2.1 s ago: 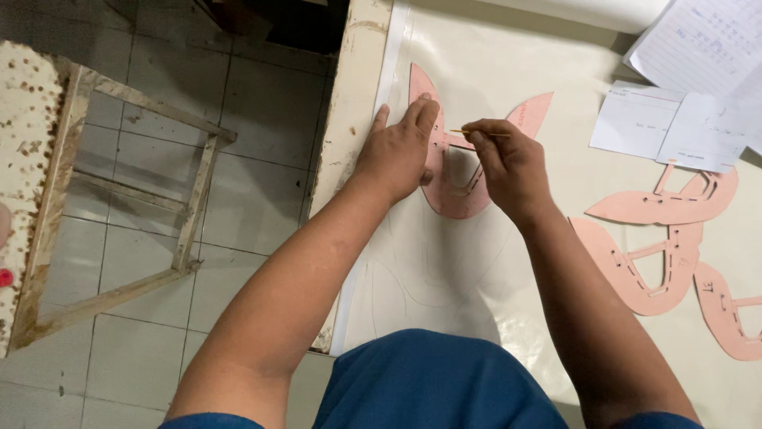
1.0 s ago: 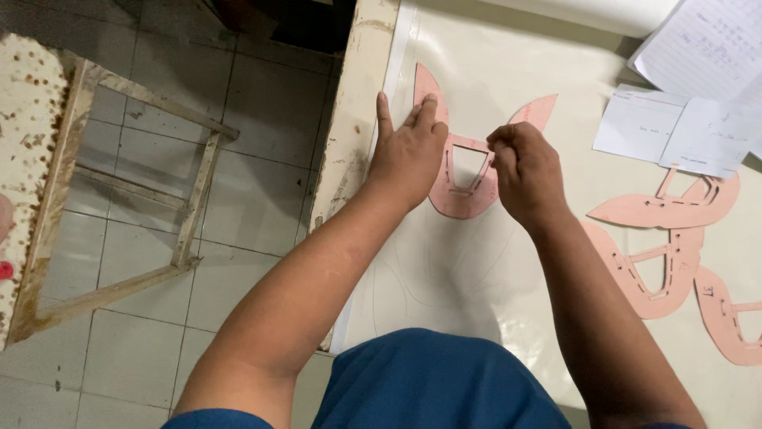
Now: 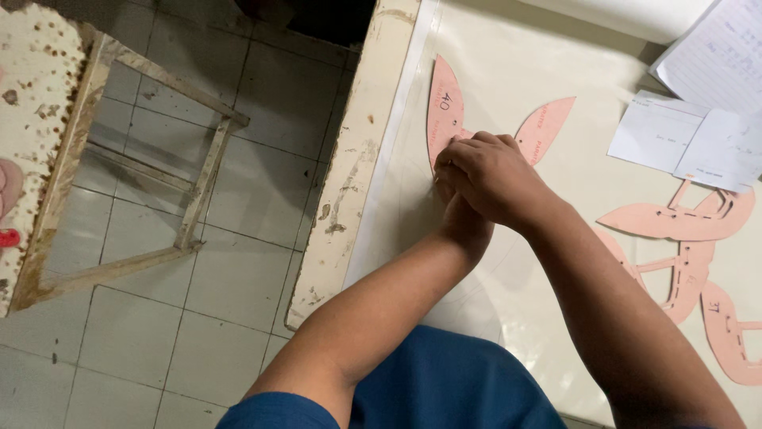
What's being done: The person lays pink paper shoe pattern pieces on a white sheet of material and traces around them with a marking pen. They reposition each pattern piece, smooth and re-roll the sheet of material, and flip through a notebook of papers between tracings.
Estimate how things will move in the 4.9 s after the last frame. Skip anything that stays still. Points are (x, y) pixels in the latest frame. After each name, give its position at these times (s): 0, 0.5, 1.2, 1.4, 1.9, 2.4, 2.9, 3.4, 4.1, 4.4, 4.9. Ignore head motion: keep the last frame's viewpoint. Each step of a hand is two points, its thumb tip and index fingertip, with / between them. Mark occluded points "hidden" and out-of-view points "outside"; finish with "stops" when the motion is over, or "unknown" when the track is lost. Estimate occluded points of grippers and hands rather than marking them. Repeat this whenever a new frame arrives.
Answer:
pink shoe pattern piece marked 40: (450, 129) (446, 138) (427, 222) (421, 231) stops
thin yellow marking pen: hidden hidden hidden hidden (527, 260) (530, 249) (488, 337) (459, 400) (461, 426) outside outside
white sheet of material with rolled end: (536, 262) (536, 262) (536, 262) (536, 262) (536, 262) (536, 262) (544, 305) (518, 296) (493, 368) (487, 396) (474, 360)
left hand: (457, 197)/(457, 186) (449, 176)/(466, 149) (398, 265)/(384, 224) (391, 266)/(376, 225) (386, 245)/(386, 205) (366, 298)/(350, 286) (373, 283)/(373, 263) (388, 347)/(383, 338) (374, 385)/(394, 379) outside/(401, 421) (342, 325)/(356, 315)
right hand: (444, 170)/(443, 170) (442, 66)/(440, 73) (533, 270)/(543, 246) (518, 288)/(532, 265) (524, 259)/(532, 238) (517, 249)/(532, 227) (454, 388)/(457, 375) (450, 398)/(455, 385) (428, 395)/(431, 376) (433, 379)/(424, 370) outside

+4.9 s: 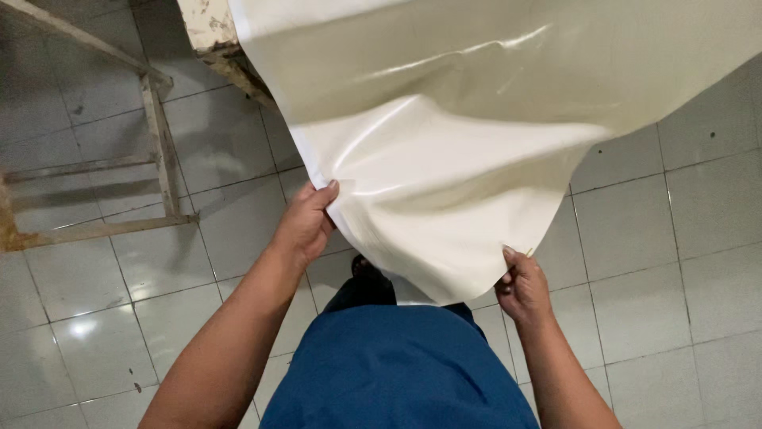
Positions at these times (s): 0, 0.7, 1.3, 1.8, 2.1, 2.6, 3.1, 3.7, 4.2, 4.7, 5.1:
thin yellow marking pen: (529, 254) (531, 302) (527, 291) (529, 232) (530, 193) (532, 122) (482, 38) outside outside outside outside
white sheet of material with rolled end: (464, 119) (475, 133) (476, 70) (484, 15) outside outside outside outside outside outside outside
left hand: (336, 180)/(347, 172) (393, 238)/(389, 216) (409, 201)/(409, 171) (366, 124)/(350, 81) (374, 126)/(357, 90) (367, 60)/(351, 23) (384, 95)/(372, 63) outside outside unknown
right hand: (506, 245)/(501, 248) (509, 297)/(510, 300) (502, 288)/(502, 296) (512, 241)/(513, 233) (529, 205)/(528, 204) (514, 124)/(513, 122) (470, 47)/(471, 44) outside outside outside outside

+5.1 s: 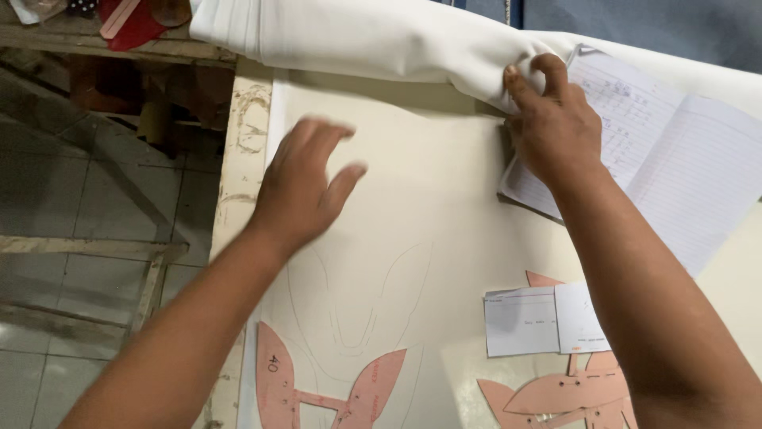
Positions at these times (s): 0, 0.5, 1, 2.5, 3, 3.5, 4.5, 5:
pink shoe pattern piece marked 40: (324, 400) (330, 401) (317, 396) (375, 227) (375, 227) (375, 227) (392, 192) (392, 194)
thin yellow marking pen: (567, 129) (519, 139) hidden (505, 87) hidden hidden hidden (489, 170)
white sheet of material with rolled end: (435, 203) (414, 269) (414, 269) (472, 217) (464, 204) (469, 215) (429, 290) (429, 290)
open lined notebook: (649, 173) (555, 264) stops
blue denim fabric roll: (619, 21) (619, 21) (619, 21) (619, 21) (574, 21) (536, 20) (541, 42) (541, 42)
left hand: (354, 174)/(340, 143) (313, 387)/(265, 337) (266, 330)/(274, 306) (400, 138)/(405, 82) (399, 113)/(405, 107) outside (338, 204)/(339, 176) (347, 213)/(339, 175)
right hand: (515, 122)/(503, 73) (504, 158)/(519, 118) (423, 329)/(413, 321) (495, 100)/(502, 84) unknown

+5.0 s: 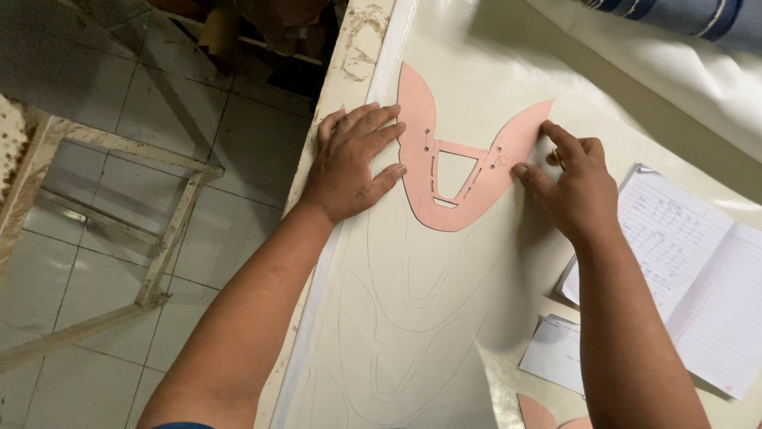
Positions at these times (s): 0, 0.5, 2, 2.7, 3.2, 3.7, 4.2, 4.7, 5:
pink shoe pattern piece marked 40: (462, 160) (462, 161) (463, 162) (468, 163) (432, 158) (433, 156) (487, 164) (472, 161) (466, 161)
thin yellow marking pen: (556, 156) (560, 154) (563, 158) (556, 161) (431, 120) (424, 96) (435, 42) (469, 120) (470, 134)
left hand: (402, 170)/(402, 130) (407, 175)/(406, 127) (407, 177)/(411, 140) (417, 176)/(416, 136) (467, 192)/(463, 156) (474, 192)/(468, 169) (436, 189)/(447, 149) (435, 176)/(438, 166) (428, 171)/(433, 163)
right hand: (515, 173)/(548, 128) (516, 178)/(551, 135) (520, 172)/(552, 128) (520, 173)/(553, 129) (427, 134)/(425, 135) (419, 97)/(427, 108) (438, 28)/(438, 36) (471, 116)/(471, 115) (476, 134)/(474, 133)

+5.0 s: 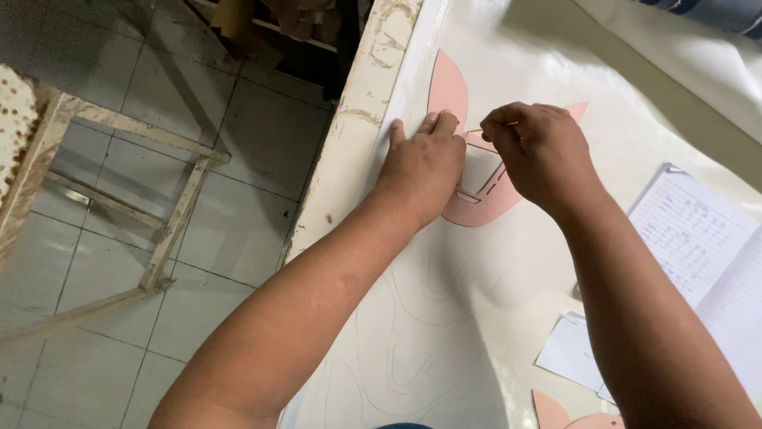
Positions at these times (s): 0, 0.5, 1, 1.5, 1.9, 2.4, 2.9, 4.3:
pink shoe pattern piece marked 40: (482, 155) (476, 171) (479, 162) (494, 158) stops
thin yellow marking pen: (486, 127) (479, 143) (477, 160) (513, 151) (526, 143) (529, 143) (577, 99) hidden
left hand: (441, 164)/(446, 156) (442, 155)/(448, 147) (441, 166)/(448, 139) (442, 174)/(477, 137) (445, 177)/(492, 147) (447, 179)/(494, 150) (421, 184)/(492, 147) (432, 160)/(463, 115)
right hand: (493, 128)/(490, 127) (486, 150)/(481, 144) (485, 173)/(479, 166) (526, 145)/(524, 149) (533, 141)/(534, 139) (536, 142)/(538, 139) (583, 93)/(587, 97) (443, 213)/(443, 207)

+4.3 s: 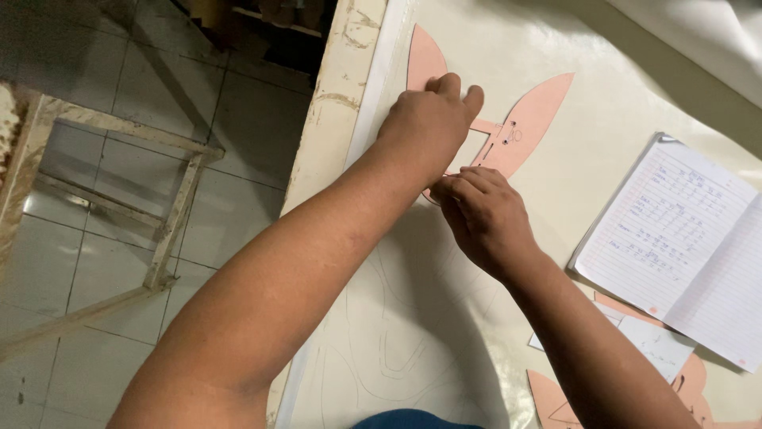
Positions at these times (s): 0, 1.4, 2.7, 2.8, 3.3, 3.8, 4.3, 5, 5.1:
pink shoe pattern piece marked 40: (486, 137) (448, 102) (483, 132) (481, 134) (485, 133) (485, 132) (484, 131) (482, 127) (482, 124)
thin yellow marking pen: hidden (442, 25) (541, 115) (542, 115) (516, 135) (503, 147) (494, 165) (457, 164) (465, 149)
left hand: (425, 144)/(454, 94) (477, 149)/(477, 128) (434, 158)/(470, 121) (429, 161)/(471, 121) (426, 159)/(453, 114) (423, 151)/(440, 107) (423, 146)/(436, 115) (428, 153)/(442, 102) (429, 152)/(441, 104)
right hand: (437, 197)/(436, 191) (429, 20)/(424, 20) (545, 110)/(548, 109) (547, 112)/(550, 112) (529, 127)/(534, 125) (506, 147)/(512, 143) (497, 168)/(501, 161) (466, 158)/(467, 151) (474, 151)/(474, 144)

